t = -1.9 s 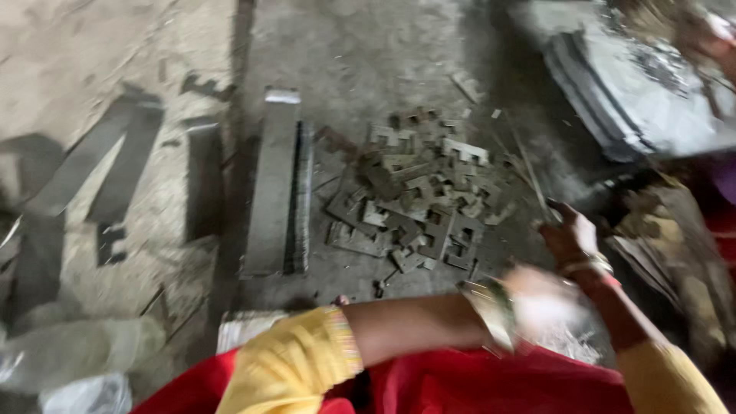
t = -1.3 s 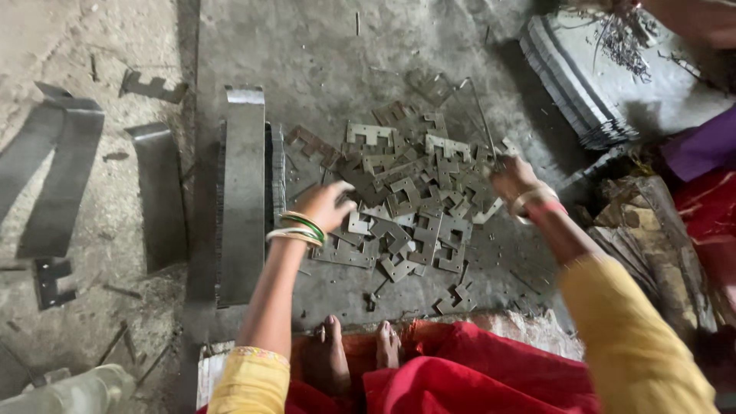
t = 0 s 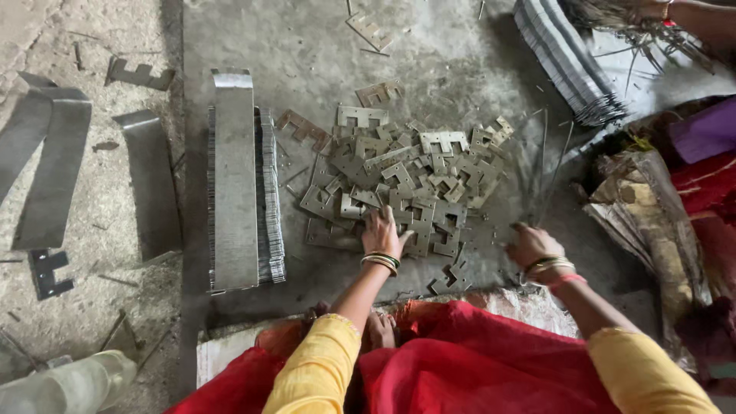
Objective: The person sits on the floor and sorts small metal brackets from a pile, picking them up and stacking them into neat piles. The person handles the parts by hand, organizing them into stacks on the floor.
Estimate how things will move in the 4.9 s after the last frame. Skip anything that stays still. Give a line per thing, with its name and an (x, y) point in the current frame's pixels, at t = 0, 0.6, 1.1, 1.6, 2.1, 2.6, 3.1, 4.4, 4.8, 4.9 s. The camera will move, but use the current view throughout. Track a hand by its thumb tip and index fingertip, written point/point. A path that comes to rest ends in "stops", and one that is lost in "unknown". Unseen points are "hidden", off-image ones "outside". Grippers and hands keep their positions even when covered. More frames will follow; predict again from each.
stack of E-shaped metal plates: hidden hidden (385, 214) (397, 207) (386, 212) (376, 183) (349, 169) (397, 194) (388, 191) (392, 197)
left hand: (410, 232)/(384, 207) (403, 228)/(383, 200) (374, 220)/(368, 213) (396, 227)/(377, 200) (396, 220)/(381, 227) (365, 183)/(380, 181) (332, 164)/(359, 171) (363, 171)/(384, 175) (359, 172)/(393, 171) (374, 179)/(392, 174)
right hand: (503, 245)/(514, 225) (460, 232)/(465, 213) (447, 227)/(448, 210) (447, 226)/(446, 209) (445, 227)/(445, 214) (444, 212)/(446, 200) (410, 122)/(411, 115) (474, 152)/(472, 139) (429, 227)/(447, 216) (421, 232)/(446, 220)

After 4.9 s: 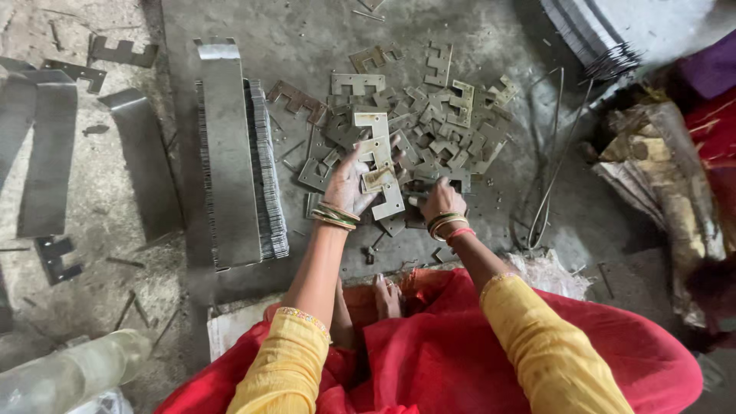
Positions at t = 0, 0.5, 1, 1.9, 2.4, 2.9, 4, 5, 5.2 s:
stack of E-shaped metal plates: (378, 164) (364, 175) (347, 174) (358, 179) (366, 172) (365, 165) (346, 181) (330, 183) (329, 181)
left hand: (358, 145)/(379, 140) (362, 160)/(346, 153) (324, 147)/(357, 155) (342, 151)/(366, 156) (363, 162)/(370, 154) (352, 147)/(359, 148) (312, 159)/(345, 165) (294, 165)/(326, 161) (292, 162)/(326, 161)
right hand: (414, 199)/(441, 186) (442, 159)/(438, 152) (404, 180)/(388, 162) (450, 175)/(442, 160) (438, 150)/(434, 140) (422, 140)/(403, 120) (399, 162)/(389, 135) (407, 129)/(388, 114) (407, 122)/(384, 114)

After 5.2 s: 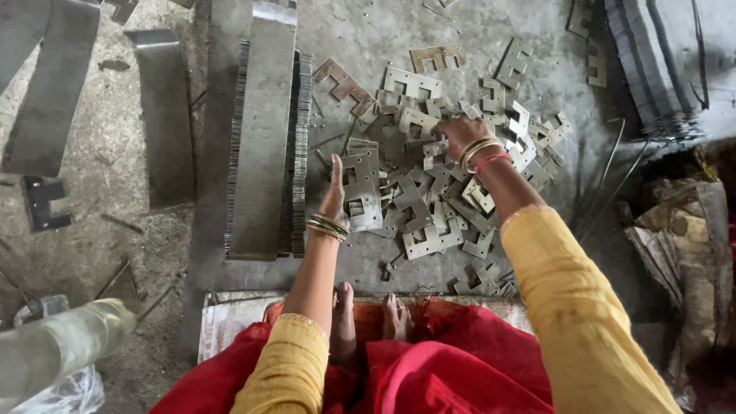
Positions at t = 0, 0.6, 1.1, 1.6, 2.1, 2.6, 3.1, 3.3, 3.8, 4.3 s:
stack of E-shaped metal plates: (362, 186) (360, 181) (360, 175) (365, 172) (369, 176) (367, 176) (354, 172) (351, 166) (347, 160) (357, 171)
left hand: (331, 157)/(364, 162) (325, 153)/(355, 153) (327, 149)/(344, 151) (330, 155)/(336, 147) (338, 155)/(350, 149) (343, 152)/(351, 153) (330, 143)/(336, 140) (329, 140)/(332, 135) (328, 140)/(334, 126) (345, 150)/(346, 148)
right hand: (457, 144)/(435, 128) (398, 146)/(400, 131) (415, 142)/(417, 134) (445, 153)/(435, 131) (424, 178)/(430, 162) (412, 179)/(419, 162) (387, 210)/(384, 186) (398, 214)/(383, 185) (404, 214)/(391, 192) (431, 152)/(434, 144)

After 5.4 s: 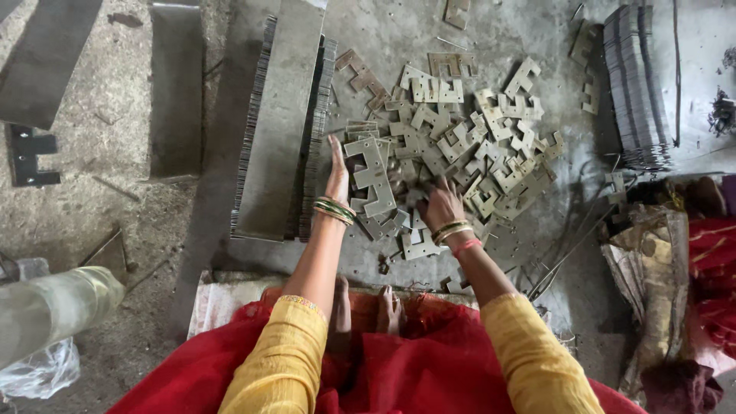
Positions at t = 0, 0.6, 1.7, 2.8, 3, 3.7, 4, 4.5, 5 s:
stack of E-shaped metal plates: (369, 173) (373, 173) (363, 167) (368, 168) (366, 168) (360, 165) (362, 159) (346, 155) (353, 155)
left hand: (331, 145)/(331, 137) (350, 143)/(353, 141) (342, 139)/(350, 142) (361, 145)/(369, 142) (358, 148)/(365, 138) (340, 136)/(348, 133) (346, 133)/(363, 141) (323, 128)/(345, 127) (331, 130)/(349, 128)
right hand: (419, 201)/(423, 180) (437, 167)/(433, 157) (423, 169)/(422, 159) (393, 200)/(388, 174) (403, 197)/(413, 163) (409, 163)/(420, 152) (412, 151)/(409, 139) (400, 177)/(405, 167) (372, 212)/(382, 193)

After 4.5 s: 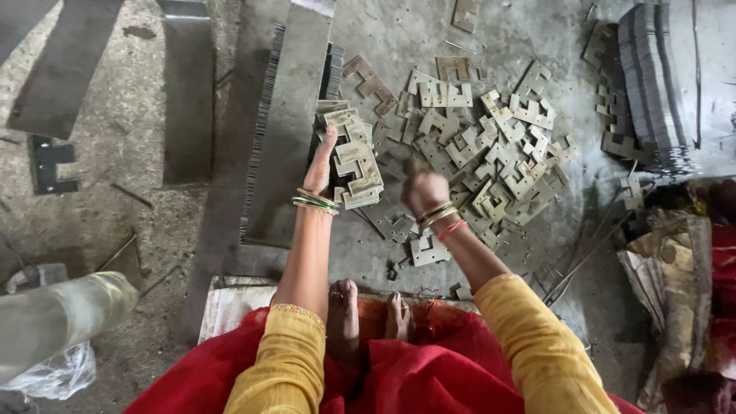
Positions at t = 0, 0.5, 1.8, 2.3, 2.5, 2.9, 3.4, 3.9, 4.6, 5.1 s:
stack of E-shaped metal plates: (353, 155) (360, 156) (360, 162) (360, 160) (356, 156) (351, 156) (349, 155) (344, 148) (344, 149) (324, 127)
rusty E-shaped metal plate: (369, 84) (369, 84) (369, 84) (369, 84) (369, 84) (369, 84) (374, 71) (392, 169) hidden hidden
left hand: (330, 129)/(353, 127) (338, 131)/(357, 128) (334, 133)/(357, 136) (343, 138)/(359, 142) (329, 128)/(352, 131) (329, 131)/(350, 131) (326, 134)/(346, 136) (322, 126)/(339, 126) (322, 129)/(342, 128) (342, 140)/(338, 110)
right hand: (408, 177)/(413, 167) (380, 212)/(390, 193) (421, 187)/(423, 160) (386, 154)/(390, 144) (377, 200)/(380, 171) (404, 173)/(407, 156) (385, 119)/(387, 85) (407, 188)/(406, 161) (406, 161)/(413, 154) (376, 154)/(378, 131)

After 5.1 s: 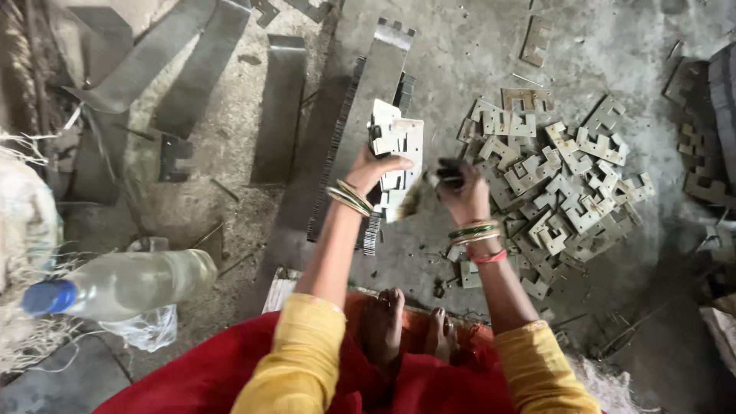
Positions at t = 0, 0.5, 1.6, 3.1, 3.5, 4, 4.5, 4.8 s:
stack of E-shaped metal plates: (396, 155) (375, 200) (363, 192) (371, 131) (367, 136) (363, 148) (380, 88) (390, 68)
long metal strip with bent end: (366, 121) (366, 121) (366, 121) (374, 139) (371, 146) (366, 160) (367, 155) (369, 166)
left hand: (410, 166)/(408, 142) (354, 225)/(359, 192) (337, 155)/(337, 157) (381, 261)/(366, 256) (372, 274)/(361, 269) (366, 278)/(361, 277) (372, 287)/(354, 279) (368, 294)/(350, 286)
right hand: (439, 181)/(442, 161) (367, 223)/(396, 162) (361, 218)/(365, 175) (373, 160)/(384, 112) (371, 164)/(384, 114) (371, 174)/(389, 128) (381, 122)/(394, 71) (398, 101)/(423, 38)

